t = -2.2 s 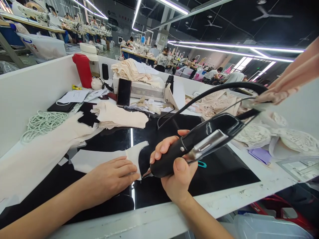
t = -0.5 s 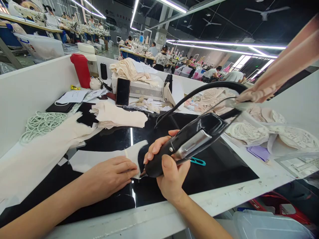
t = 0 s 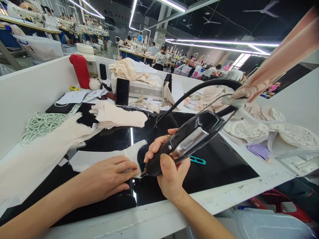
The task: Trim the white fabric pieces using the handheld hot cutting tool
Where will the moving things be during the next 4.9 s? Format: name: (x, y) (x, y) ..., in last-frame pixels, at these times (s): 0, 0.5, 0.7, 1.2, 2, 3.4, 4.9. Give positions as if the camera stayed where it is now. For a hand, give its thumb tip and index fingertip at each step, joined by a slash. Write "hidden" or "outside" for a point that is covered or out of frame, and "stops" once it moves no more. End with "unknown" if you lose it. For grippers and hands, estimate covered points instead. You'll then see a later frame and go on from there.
black handheld hot cutting tool: (183, 143) (194, 134) (197, 132) (185, 129) (185, 128) (186, 131) (188, 134)
white fabric piece with narrow tab: (110, 159) (110, 165) (113, 179) (110, 182) (107, 180) (107, 181) (111, 183)
left hand: (129, 184)/(141, 174) (125, 205)/(140, 187) (117, 232)/(140, 213) (143, 180)/(150, 173) (139, 173)/(146, 164) (138, 172)/(145, 164) (127, 169)/(137, 172)
right hand: (160, 153)/(170, 134) (175, 137)/(181, 124) (177, 134)/(183, 128) (166, 132)/(171, 128) (167, 132)/(173, 130) (166, 136)/(175, 125) (172, 136)/(179, 125)

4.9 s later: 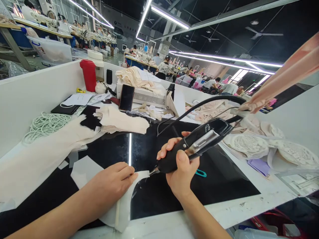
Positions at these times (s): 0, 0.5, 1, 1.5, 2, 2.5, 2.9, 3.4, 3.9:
black handheld hot cutting tool: (193, 146) (182, 141) (180, 141) (188, 142) (188, 148) (193, 146) (194, 148) (196, 151) (196, 150)
left hand: (127, 177)/(137, 180) (127, 177)/(136, 178) (128, 177)/(138, 177) (129, 177)/(138, 179) (128, 177)/(138, 177) (128, 176)/(138, 179) (128, 177)/(138, 179) (133, 177)/(145, 178) (137, 176)/(148, 176)
right hand: (177, 147)/(184, 135) (167, 144)/(173, 134) (164, 142)/(171, 132) (171, 144)/(178, 134) (173, 154)/(177, 138) (179, 149)/(184, 136) (178, 151)/(182, 138) (180, 155)/(184, 141) (180, 154)/(184, 140)

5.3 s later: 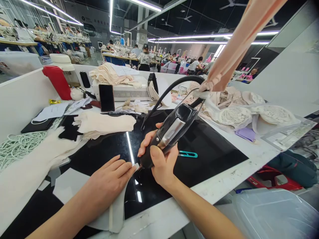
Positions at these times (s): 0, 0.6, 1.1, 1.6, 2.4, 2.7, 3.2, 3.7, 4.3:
black handheld hot cutting tool: (168, 135) (165, 133) (165, 132) (176, 144) (182, 150) (183, 154) (184, 156) (180, 145) (165, 142)
white fabric piece with narrow tab: (97, 197) (97, 196) (97, 196) (96, 178) (97, 176) (98, 176) (101, 178) stops
left hand: (125, 175)/(137, 169) (125, 174)/(137, 171) (112, 187)/(128, 177) (94, 202)/(129, 181) (110, 187)/(129, 179) (111, 188)/(129, 181) (127, 218)/(135, 187) (130, 219)/(136, 188) (133, 222)/(137, 187)
right hand: (149, 145)/(158, 131) (148, 141)/(157, 131) (145, 141)/(154, 132) (152, 156)/(163, 138) (155, 163)/(166, 145) (155, 167)/(165, 146) (154, 172)/(165, 147) (156, 155)/(165, 136) (145, 152)/(154, 134)

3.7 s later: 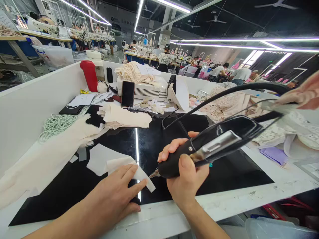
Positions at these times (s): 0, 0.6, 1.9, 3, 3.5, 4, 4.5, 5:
black handheld hot cutting tool: (207, 146) (190, 141) (185, 143) (184, 139) (172, 137) (172, 132) stops
left hand: (137, 207)/(146, 180) (140, 210)/(147, 180) (130, 195)/(143, 179) (123, 203)/(138, 181) stops
right hand: (181, 150)/(189, 136) (169, 146)/(178, 132) (161, 151)/(172, 136) (157, 144)/(170, 134) (151, 141)/(163, 131) (153, 137)/(160, 132) stops

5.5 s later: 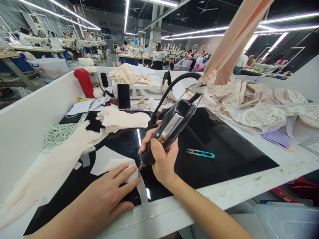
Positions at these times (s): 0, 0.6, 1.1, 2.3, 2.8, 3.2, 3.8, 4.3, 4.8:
black handheld hot cutting tool: (168, 131) (187, 119) (199, 142) (193, 143) (185, 136) (183, 132) (181, 137) (188, 140) (186, 137)
white fabric piece with narrow tab: (117, 165) (128, 168) hidden (132, 171) (132, 171) (132, 170) (130, 188) (131, 192) (132, 191)
left hand: (131, 202)/(144, 180) (119, 187)/(131, 179) unknown
right hand: (149, 139)/(156, 133) (170, 122)/(176, 119) (182, 157)/(183, 135) (176, 158)/(179, 137) (171, 144)/(175, 129) (169, 138)/(173, 126) (163, 147)/(168, 131) (164, 155)/(171, 134) (164, 151)/(169, 138)

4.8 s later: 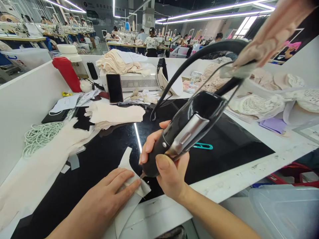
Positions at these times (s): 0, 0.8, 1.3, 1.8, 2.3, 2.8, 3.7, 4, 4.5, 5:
black handheld hot cutting tool: (183, 134) (168, 130) (171, 134) (173, 135) (173, 137) (171, 134) (153, 131) (149, 129) (146, 126) (185, 114)
white fabric piece with narrow tab: (128, 191) (127, 192) (130, 199) (129, 199) (129, 201) (130, 200) (130, 198) stops
left hand: (120, 191)/(141, 182) (125, 190)/(141, 181) (123, 182)/(134, 174) (120, 178)/(130, 175) (121, 190)/(131, 180) (121, 190)/(132, 180) (120, 188)/(132, 181) (121, 189)/(131, 181) (120, 188)/(132, 181) (116, 167)/(124, 161)
right hand: (156, 154)/(163, 135) (138, 142)/(150, 133) (145, 151)/(155, 132) (146, 154)/(156, 139) (145, 154)/(154, 139) (144, 151)/(154, 131) (131, 144)/(142, 126) (127, 140)/(140, 123) (126, 135)/(138, 127) (164, 125)/(169, 115)

